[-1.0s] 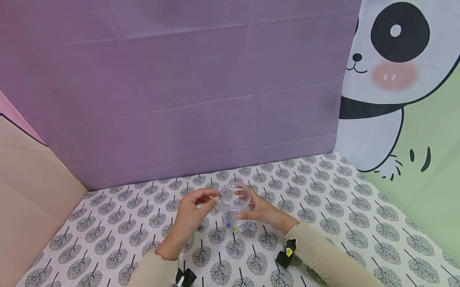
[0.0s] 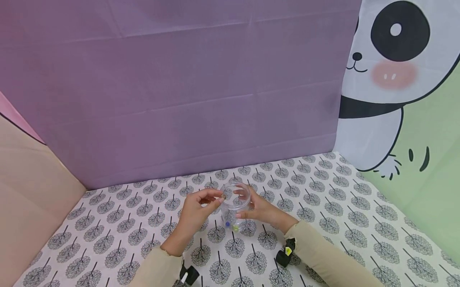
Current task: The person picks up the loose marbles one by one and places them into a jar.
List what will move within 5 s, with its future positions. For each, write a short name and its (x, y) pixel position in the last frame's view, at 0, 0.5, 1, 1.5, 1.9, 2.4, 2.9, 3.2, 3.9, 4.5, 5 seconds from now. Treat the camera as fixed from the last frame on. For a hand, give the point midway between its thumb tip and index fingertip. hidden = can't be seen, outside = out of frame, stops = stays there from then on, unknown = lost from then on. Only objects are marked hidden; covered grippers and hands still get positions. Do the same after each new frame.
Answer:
left hand: (217, 196) (219, 197) (219, 197) (219, 197) (219, 197) (219, 197) (218, 198) (217, 199) (210, 203) (201, 209) (195, 213)

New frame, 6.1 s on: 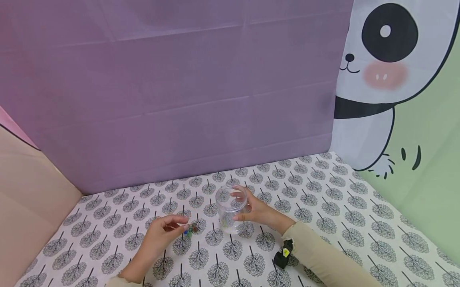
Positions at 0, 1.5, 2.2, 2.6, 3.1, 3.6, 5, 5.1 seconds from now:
blue marble: (185, 234) (185, 232) (186, 231) (186, 231) (186, 231) (187, 230) (191, 225) (193, 224)

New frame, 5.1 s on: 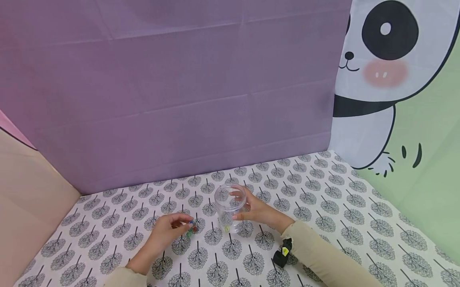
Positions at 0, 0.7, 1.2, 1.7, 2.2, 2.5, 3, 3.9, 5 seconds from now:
blue marble: (192, 223) (198, 222) (202, 221) (204, 220) (206, 218) (207, 216) (209, 214) (213, 211) (211, 202)
left hand: (188, 221) (194, 220) (197, 219) (200, 217) (202, 215) (203, 214) (204, 213) (208, 209) (207, 201)

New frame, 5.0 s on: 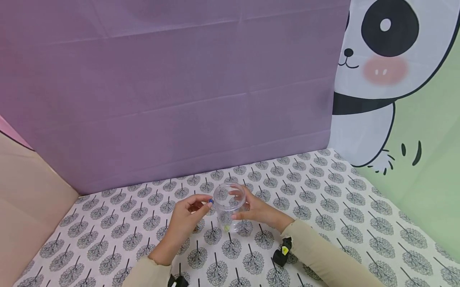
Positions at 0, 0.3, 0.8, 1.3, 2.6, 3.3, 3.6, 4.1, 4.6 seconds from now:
blue marble: (211, 202) (213, 198) (216, 196) (217, 198) hidden (236, 229) stops
left hand: (206, 201) (209, 197) (211, 196) (213, 196) (205, 202) (198, 206) (195, 209) (191, 212) (187, 214)

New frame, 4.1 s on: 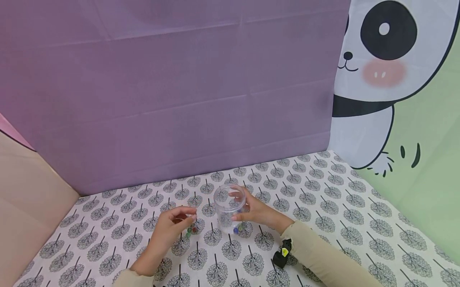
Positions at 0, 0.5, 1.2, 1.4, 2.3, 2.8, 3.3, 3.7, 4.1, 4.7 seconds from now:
left hand: (191, 213) (187, 215) (184, 215) (182, 216) (183, 218) (183, 221) stops

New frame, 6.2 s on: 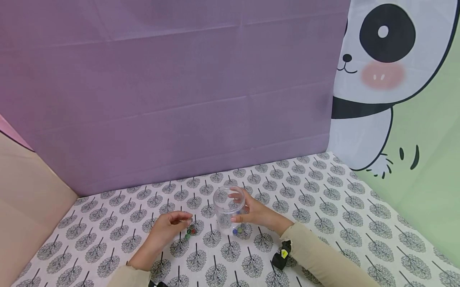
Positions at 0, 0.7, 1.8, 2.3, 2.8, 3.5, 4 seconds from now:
clear greenish marble: (190, 220) (192, 218) (201, 212) (205, 208) (210, 206) (215, 201) (218, 200)
left hand: (186, 217) (189, 214) (197, 210) (200, 208) (205, 204) (210, 201) (214, 200)

